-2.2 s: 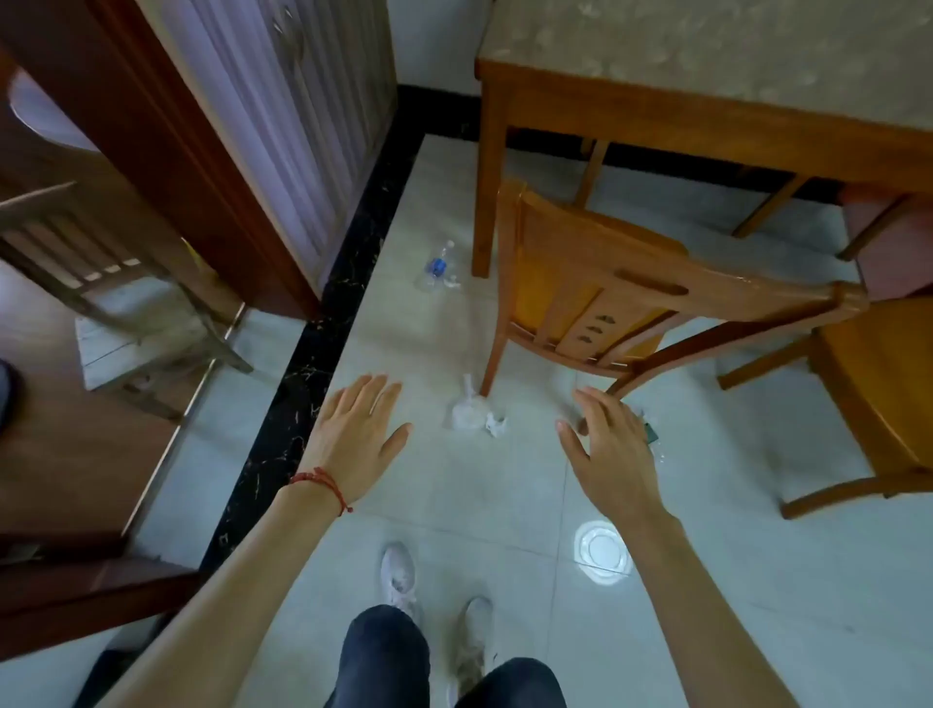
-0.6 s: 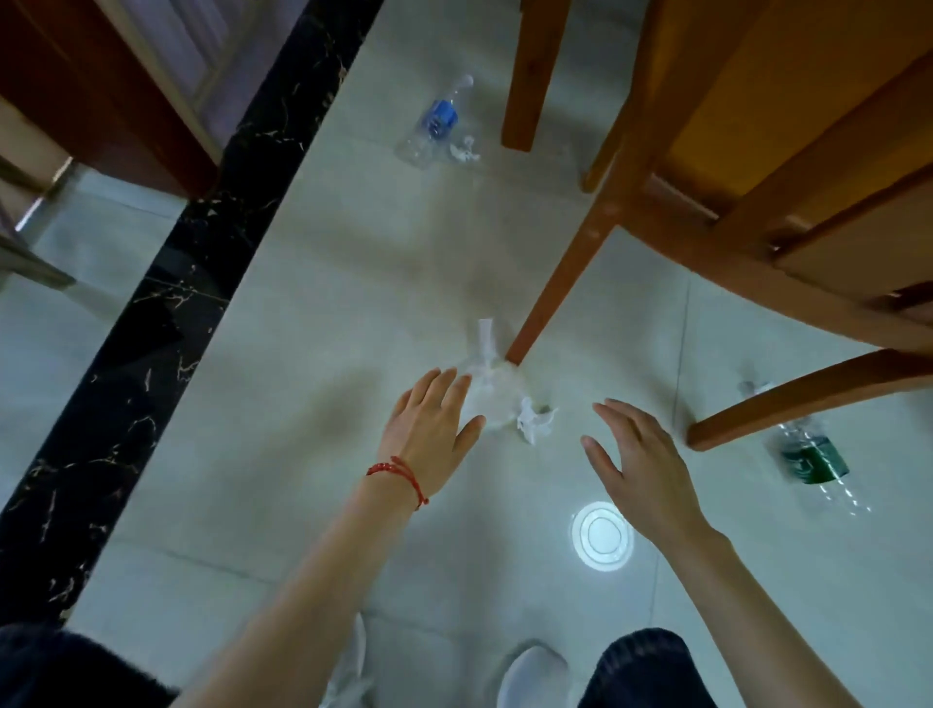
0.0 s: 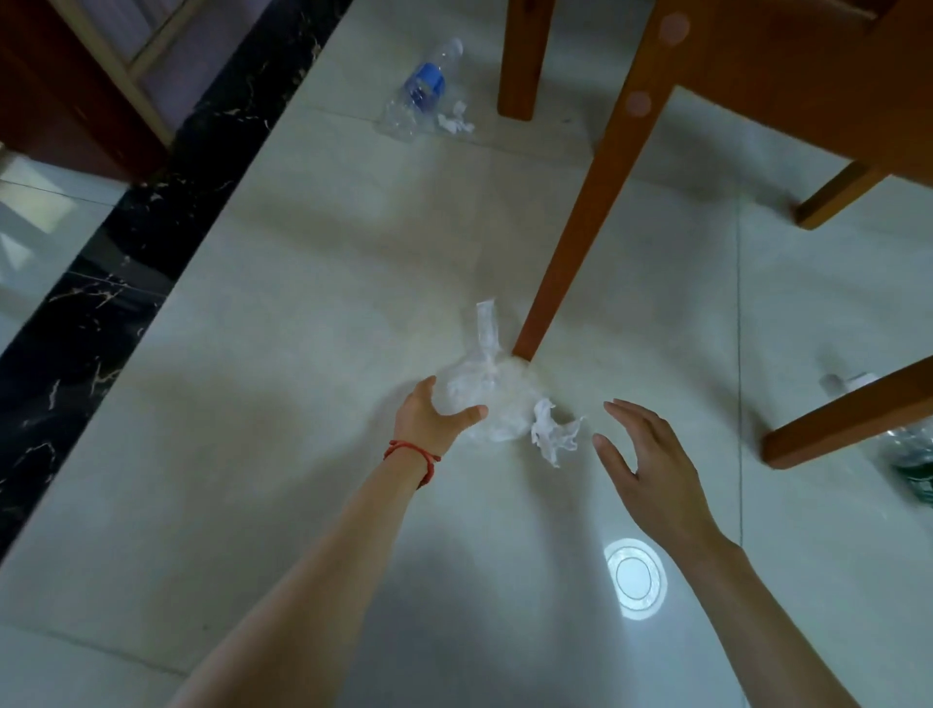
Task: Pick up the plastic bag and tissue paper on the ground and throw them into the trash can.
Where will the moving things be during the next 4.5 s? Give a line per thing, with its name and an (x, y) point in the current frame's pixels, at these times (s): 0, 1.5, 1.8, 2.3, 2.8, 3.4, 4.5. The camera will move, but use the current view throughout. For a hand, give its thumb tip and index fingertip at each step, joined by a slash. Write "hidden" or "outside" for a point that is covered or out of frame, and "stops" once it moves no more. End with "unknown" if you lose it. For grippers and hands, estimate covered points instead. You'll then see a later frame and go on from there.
clear plastic bag: (488, 391) (399, 385) (401, 383) (382, 378) (188, 322) hidden hidden
larger crumpled white tissue: (553, 432) (510, 418) (523, 426) (530, 415) (467, 342) hidden hidden
left hand: (487, 406)/(431, 377) (402, 408)/(395, 394) (403, 406)/(395, 391) (389, 407)/(378, 387) (202, 378)/(160, 353) unknown
right hand: (597, 438)/(604, 404) (505, 428)/(523, 400) (524, 421)/(521, 413) (514, 402)/(522, 387) (436, 327)/(442, 293) unknown

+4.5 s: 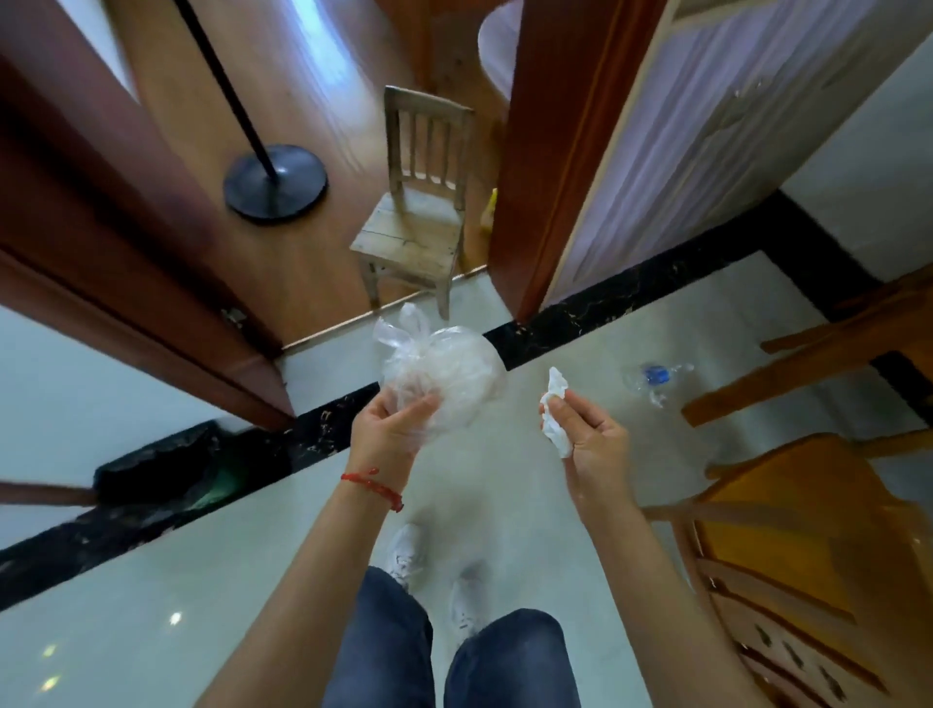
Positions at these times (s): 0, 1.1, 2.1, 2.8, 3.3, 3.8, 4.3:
clear plastic bag: (442, 371) outside outside (55, 485) hidden hidden hidden
larger crumpled white tissue: (555, 413) outside (49, 463) (68, 465) (78, 473) (92, 472) (44, 483)
left hand: (448, 401)/(435, 393) outside outside (51, 489)/(58, 485) (38, 512)/(39, 503) (20, 528)/(23, 520) (10, 535)/(18, 524)
right hand: (545, 400)/(548, 388) outside (71, 461)/(60, 456) (90, 461)/(83, 453) (101, 470)/(87, 472) (110, 460)/(124, 459) (89, 483)/(106, 462)

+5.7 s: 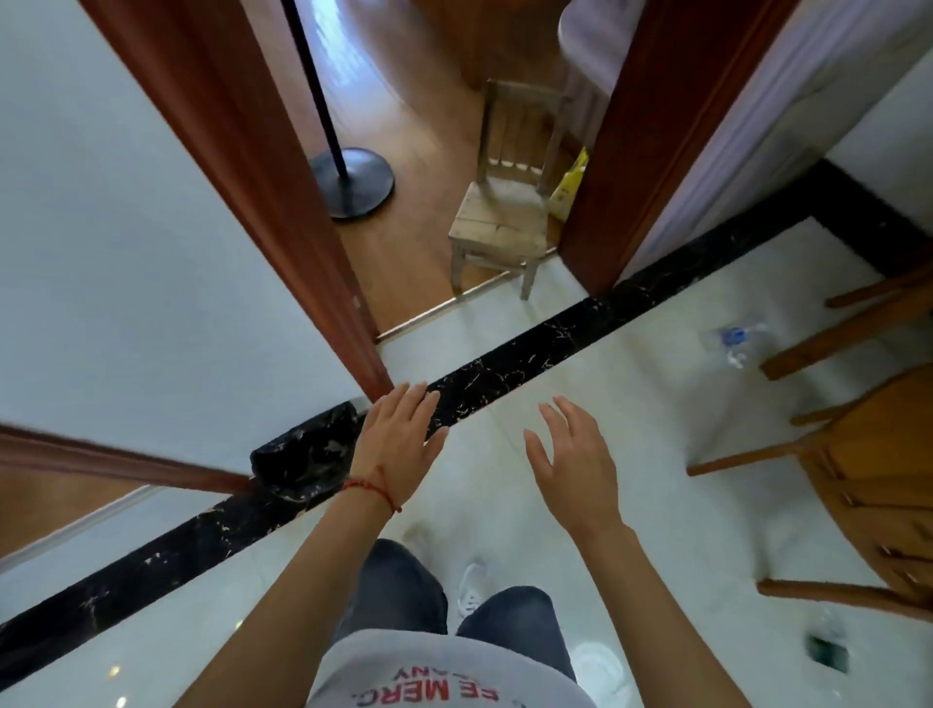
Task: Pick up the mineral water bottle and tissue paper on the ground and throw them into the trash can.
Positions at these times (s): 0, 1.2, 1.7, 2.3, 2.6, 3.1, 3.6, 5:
left hand: (444, 429)/(428, 411) (709, 292)/(717, 267) (808, 225)/(810, 205) (888, 160)/(859, 170) (872, 188)/(861, 183) (840, 228)/(838, 222) (782, 282)/(769, 283) (727, 334)/(719, 334)
right hand: (531, 430)/(543, 414) (797, 368)/(823, 369) (883, 294)/(902, 294) outside outside (883, 266)/(885, 280) (808, 313)/(811, 322) (735, 351)/(748, 355)

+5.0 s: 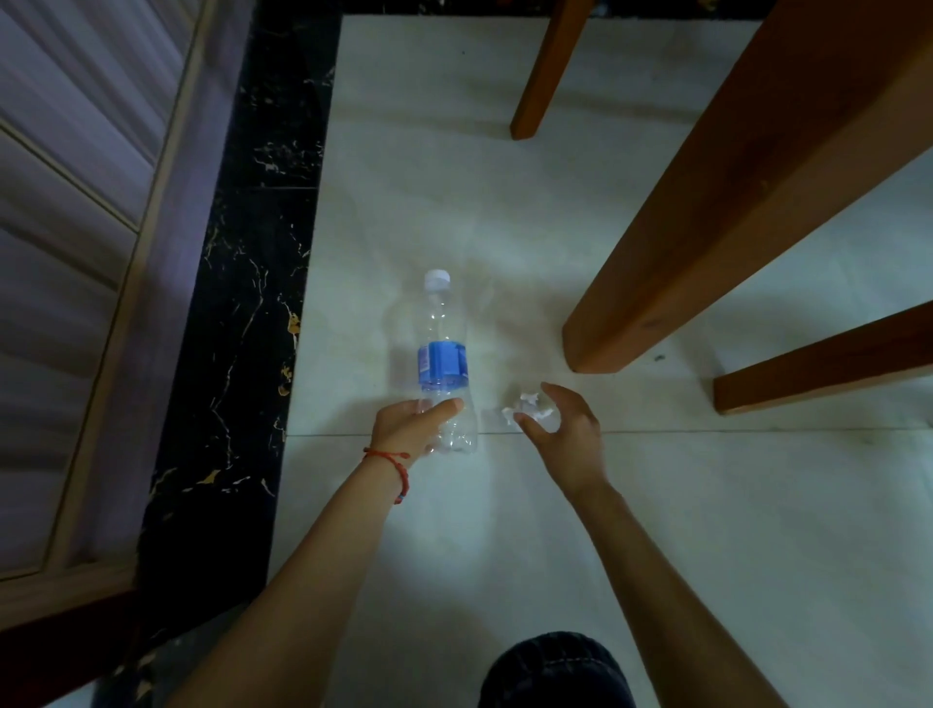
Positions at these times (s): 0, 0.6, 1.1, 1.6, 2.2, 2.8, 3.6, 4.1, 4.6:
blue-label water bottle: (443, 363) (410, 366) (352, 355) outside hidden hidden hidden hidden hidden
small crumpled white tissue: (532, 410) (515, 400) (500, 393) hidden hidden hidden hidden hidden hidden
left hand: (464, 403)/(449, 408) (427, 403)/(416, 405) (371, 405)/(364, 411) unknown
right hand: (514, 414)/(541, 383) (507, 401)/(508, 399) (493, 389)/(488, 384) unknown

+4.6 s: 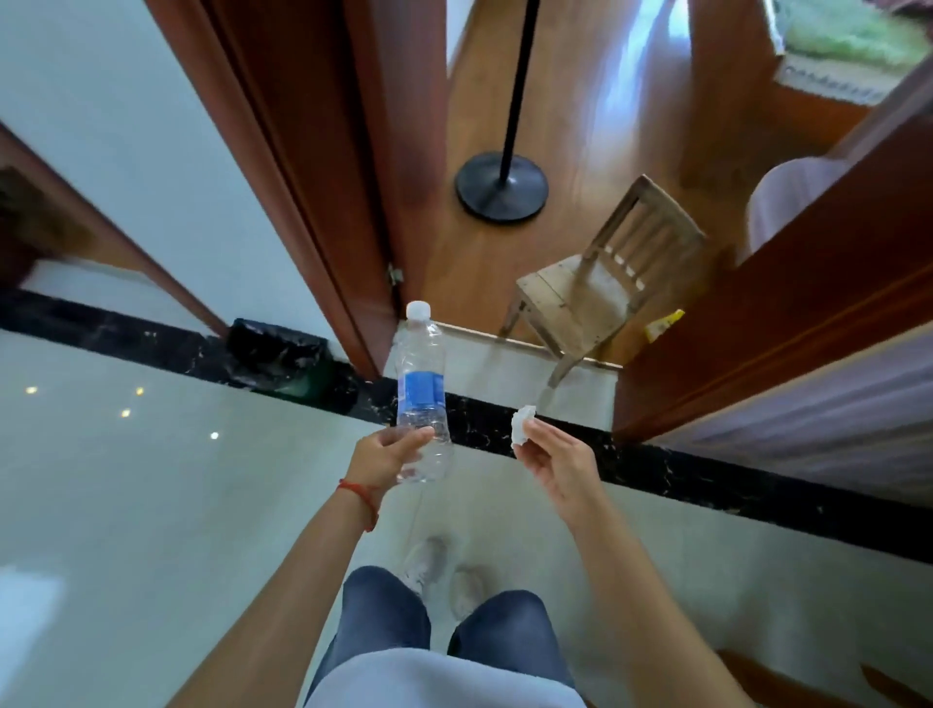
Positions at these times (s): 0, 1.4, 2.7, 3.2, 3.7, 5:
blue-label water bottle: (421, 391) (195, 389) (272, 371) (293, 361) stops
small crumpled white tissue: (522, 425) (195, 326) (247, 335) (242, 339) (229, 337) hidden
left hand: (431, 430)/(425, 432) (120, 369)/(126, 376) (205, 335)/(210, 354) (172, 352)/(169, 354) (156, 352)/(163, 369) (76, 317)/(103, 304)
right hand: (522, 424)/(516, 419) (196, 326)/(191, 322) (247, 336)/(246, 332) (242, 341)/(237, 339) (237, 327)/(249, 336) (198, 340)/(218, 320)

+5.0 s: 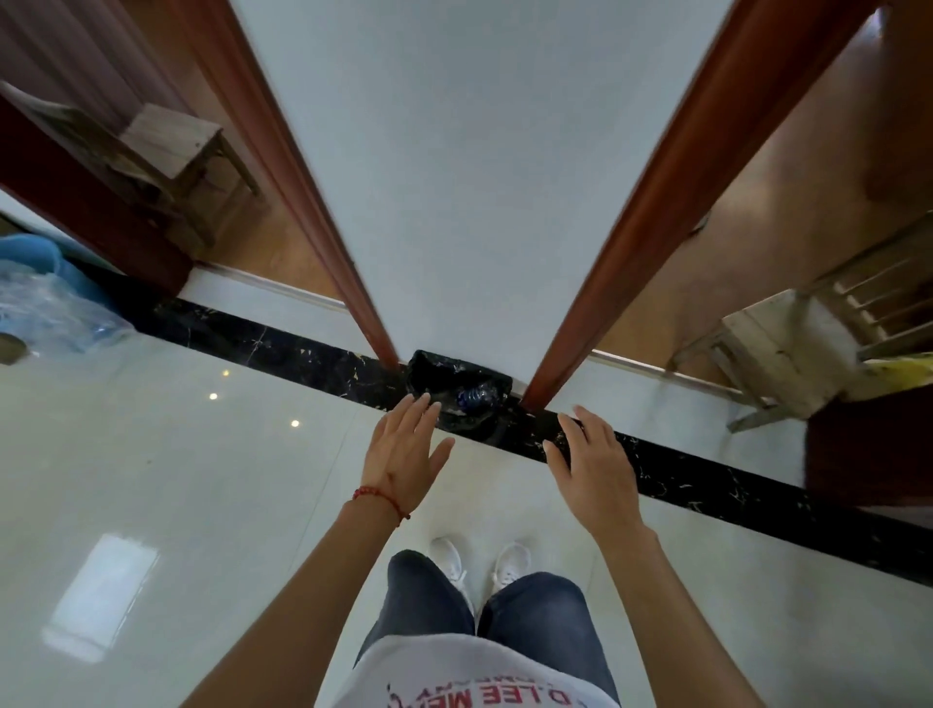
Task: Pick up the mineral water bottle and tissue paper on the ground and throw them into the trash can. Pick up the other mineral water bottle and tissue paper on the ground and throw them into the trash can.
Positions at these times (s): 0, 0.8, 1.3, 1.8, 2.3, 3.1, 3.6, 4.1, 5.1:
left hand: (453, 432)/(434, 396) (606, 422)/(586, 381) (702, 619)/(700, 553) outside outside outside outside outside outside
right hand: (549, 447)/(563, 422) (678, 501)/(705, 491) outside outside outside outside unknown

